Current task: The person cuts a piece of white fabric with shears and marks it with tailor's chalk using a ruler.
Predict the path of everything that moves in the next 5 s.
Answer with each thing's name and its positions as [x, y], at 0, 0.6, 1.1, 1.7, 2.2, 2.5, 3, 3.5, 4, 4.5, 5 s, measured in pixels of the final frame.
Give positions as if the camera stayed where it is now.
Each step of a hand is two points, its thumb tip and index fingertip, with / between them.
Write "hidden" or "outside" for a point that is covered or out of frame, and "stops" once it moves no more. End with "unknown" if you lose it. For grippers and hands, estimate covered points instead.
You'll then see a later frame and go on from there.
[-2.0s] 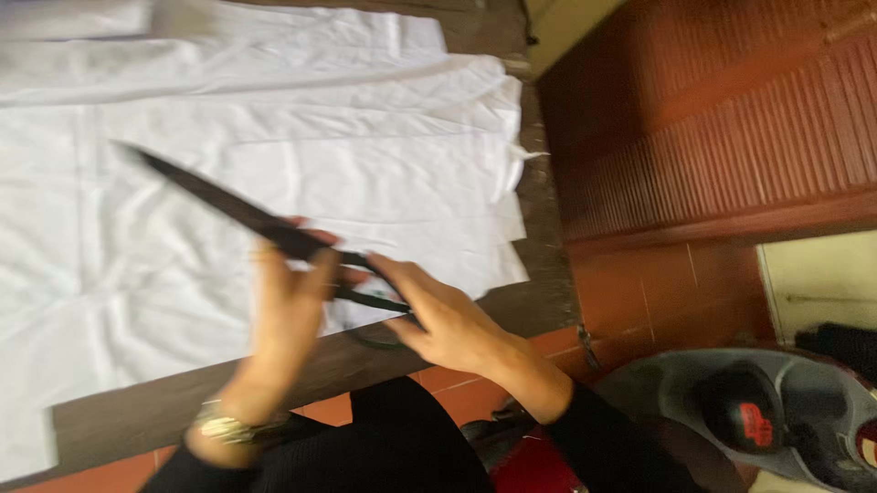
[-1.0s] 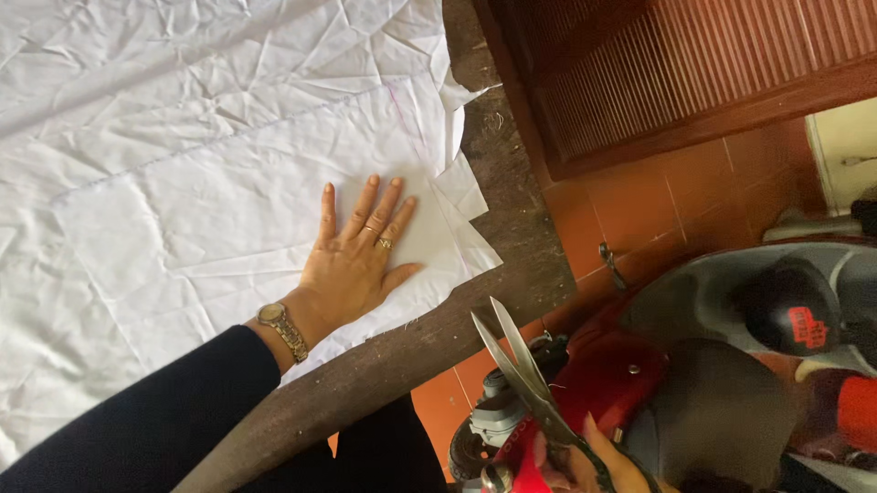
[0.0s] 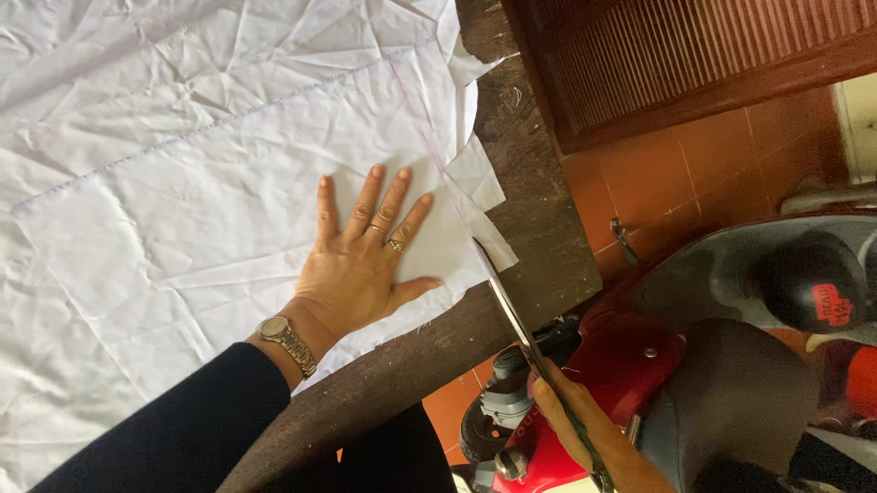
large green-handled shears: [536, 359] [534, 354] [532, 350] [520, 333] [528, 329] [506, 306] [506, 293] [510, 293] [480, 259] [505, 280] [472, 232]
left hand: [442, 285]/[432, 197] [442, 283]/[432, 193] [443, 281]/[433, 192] [442, 283]/[430, 195] [443, 279]/[431, 191] [440, 281]/[414, 183] [442, 281]/[410, 184] [421, 183]/[397, 102] [399, 159]/[391, 87] [399, 158]/[392, 88] [396, 161]/[371, 84]
right hand: [543, 398]/[535, 358] [548, 455]/[524, 371] [545, 367]/[515, 394] [524, 458]/[517, 352] [548, 408]/[524, 349] [512, 438]/[512, 330] [514, 344]/[492, 320] [519, 355]/[511, 338] [460, 265]/[457, 313] [523, 296]/[509, 320] [483, 254]/[473, 257]

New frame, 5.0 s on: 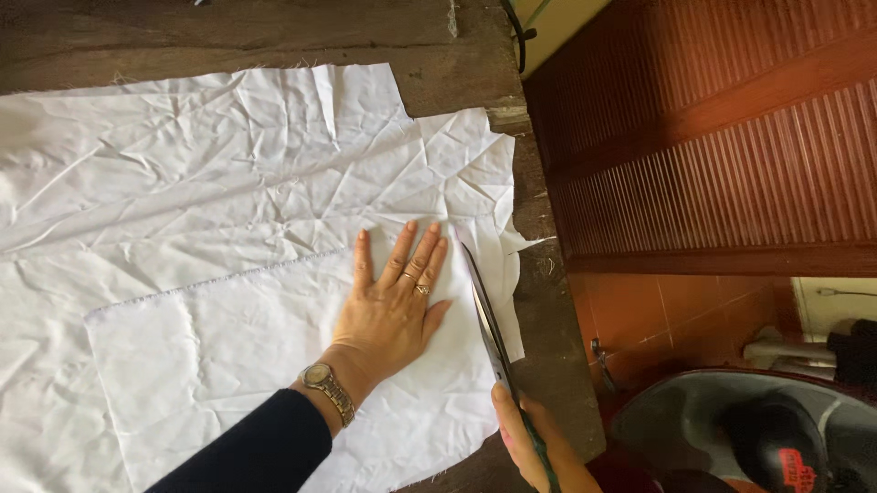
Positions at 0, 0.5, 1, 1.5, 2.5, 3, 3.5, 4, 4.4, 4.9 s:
large green-handled shears: [503, 375] [502, 358] [498, 358] [528, 345] [608, 312] [652, 219] [612, 181] [650, 197] [656, 189] [631, 184]
jagged white fabric offcut strip: hidden hidden hidden [508, 328] [508, 328] [508, 328] [508, 328] [508, 293] [512, 257] [517, 324]
left hand: [451, 304]/[444, 240] [451, 303]/[448, 238] [450, 308]/[445, 244] [458, 312]/[456, 247] [481, 304]/[481, 243] [522, 310]/[493, 263] [528, 309]/[499, 262] [532, 311]/[511, 286] [516, 250]/[497, 227] [499, 257]/[491, 248]
right hand: [514, 402]/[500, 398] [533, 387]/[492, 375] [485, 370]/[499, 409] [528, 354]/[543, 402] [628, 327]/[607, 356] [676, 216]/[658, 247] [634, 190]/[637, 201] [678, 189]/[665, 229] [683, 189]/[667, 217] [656, 194]/[649, 208]

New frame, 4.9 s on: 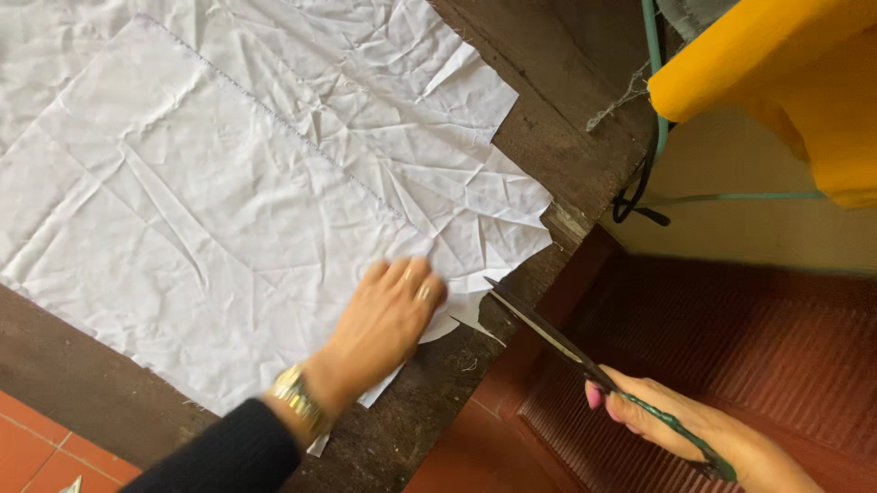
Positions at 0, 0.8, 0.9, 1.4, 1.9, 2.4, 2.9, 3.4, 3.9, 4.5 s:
large green-handled shears: [598, 375] [563, 348] [558, 344] [552, 347] [543, 346] [533, 323] [532, 321] [533, 325] [506, 306] [509, 310]
jagged white fabric offcut strip: [391, 374] [433, 366] [433, 365] [441, 352] [442, 378] [383, 372] stops
left hand: [433, 303]/[435, 290] [417, 366]/[435, 331] [413, 367]/[437, 330] [420, 362]/[432, 341] [420, 398]/[444, 354] [367, 349]/[383, 314] [361, 362]/[380, 324] [354, 361]/[378, 327] stops
right hand: [607, 403]/[593, 414] [563, 371]/[570, 387] [556, 367]/[573, 383] [551, 362]/[576, 387] [553, 354]/[553, 394] [533, 343]/[553, 366] [527, 339]/[537, 360] [548, 360]/[529, 325] [498, 320]/[525, 345] [508, 331]/[522, 334]

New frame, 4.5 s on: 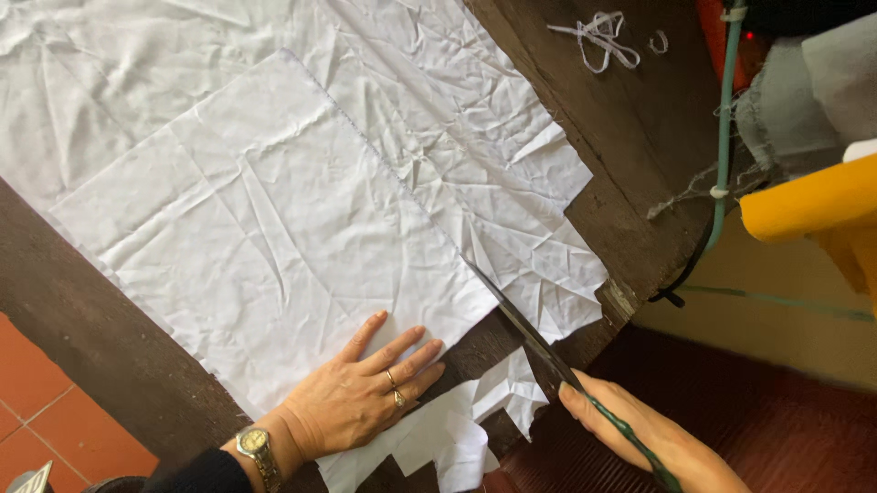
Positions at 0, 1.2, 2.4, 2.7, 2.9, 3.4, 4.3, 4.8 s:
large green-handled shears: [563, 373] [534, 346] [505, 307] [500, 304] [502, 304] [482, 283] [461, 258] [471, 264]
left hand: [410, 399]/[441, 367] [386, 292]/[400, 240] [368, 274]/[384, 225] [369, 276]/[382, 222] [368, 275]/[381, 221] [368, 276]/[379, 220] stops
right hand: [563, 394]/[571, 398] [536, 368]/[557, 396] [499, 328]/[493, 342] [491, 321]/[489, 337] [493, 320]/[523, 342] [474, 298]/[477, 327] [451, 274]/[457, 300] [463, 279]/[479, 294]

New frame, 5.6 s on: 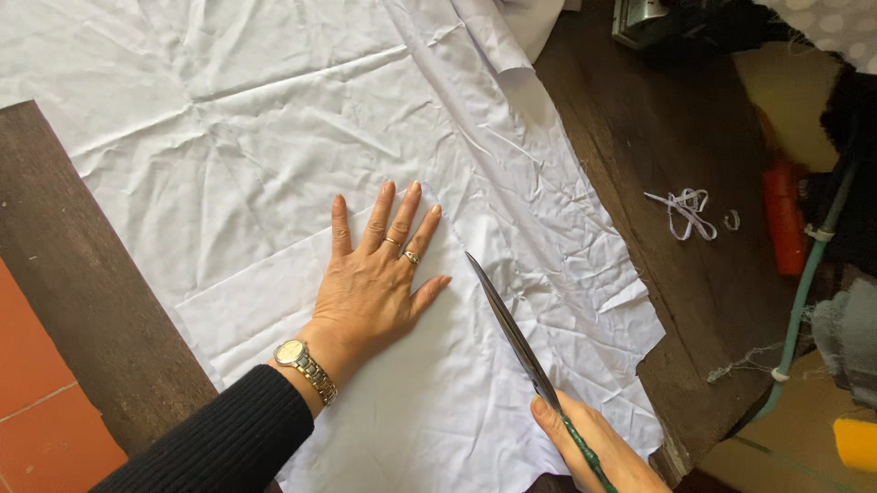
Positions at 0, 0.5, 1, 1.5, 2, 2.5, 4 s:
large green-handled shears: [543, 386] [546, 383] [529, 359] [523, 347] [521, 342] [501, 314] outside
large wrinkled white fabric sheet: [377, 134] [377, 134] [377, 134] [377, 134] [377, 134] [377, 134] [442, 144]
left hand: [449, 280]/[438, 209] [449, 278]/[428, 202] [449, 277]/[426, 203] [449, 279]/[423, 201] [449, 278]/[423, 201] [448, 279]/[422, 200] [567, 414]/[579, 388]
right hand: [533, 400]/[537, 429] [542, 398]/[543, 413] [519, 370]/[517, 406] [516, 359]/[537, 394] [514, 354]/[543, 393] [486, 323]/[503, 360] outside

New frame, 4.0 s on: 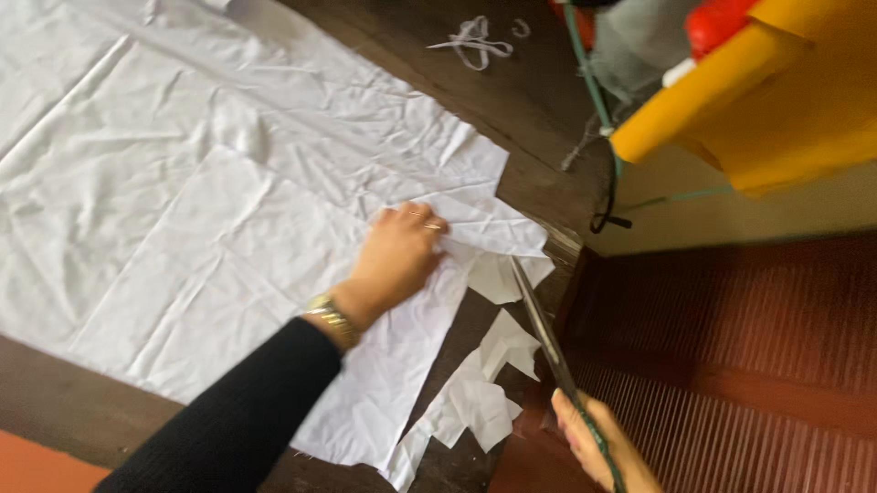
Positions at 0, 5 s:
large green-handled shears: [565, 381] [591, 392]
large wrinkled white fabric sheet: [212, 110] [249, 134]
left hand: [443, 257]/[442, 233] [464, 360]/[458, 358]
right hand: [559, 392]/[570, 421] [585, 403]/[581, 440]

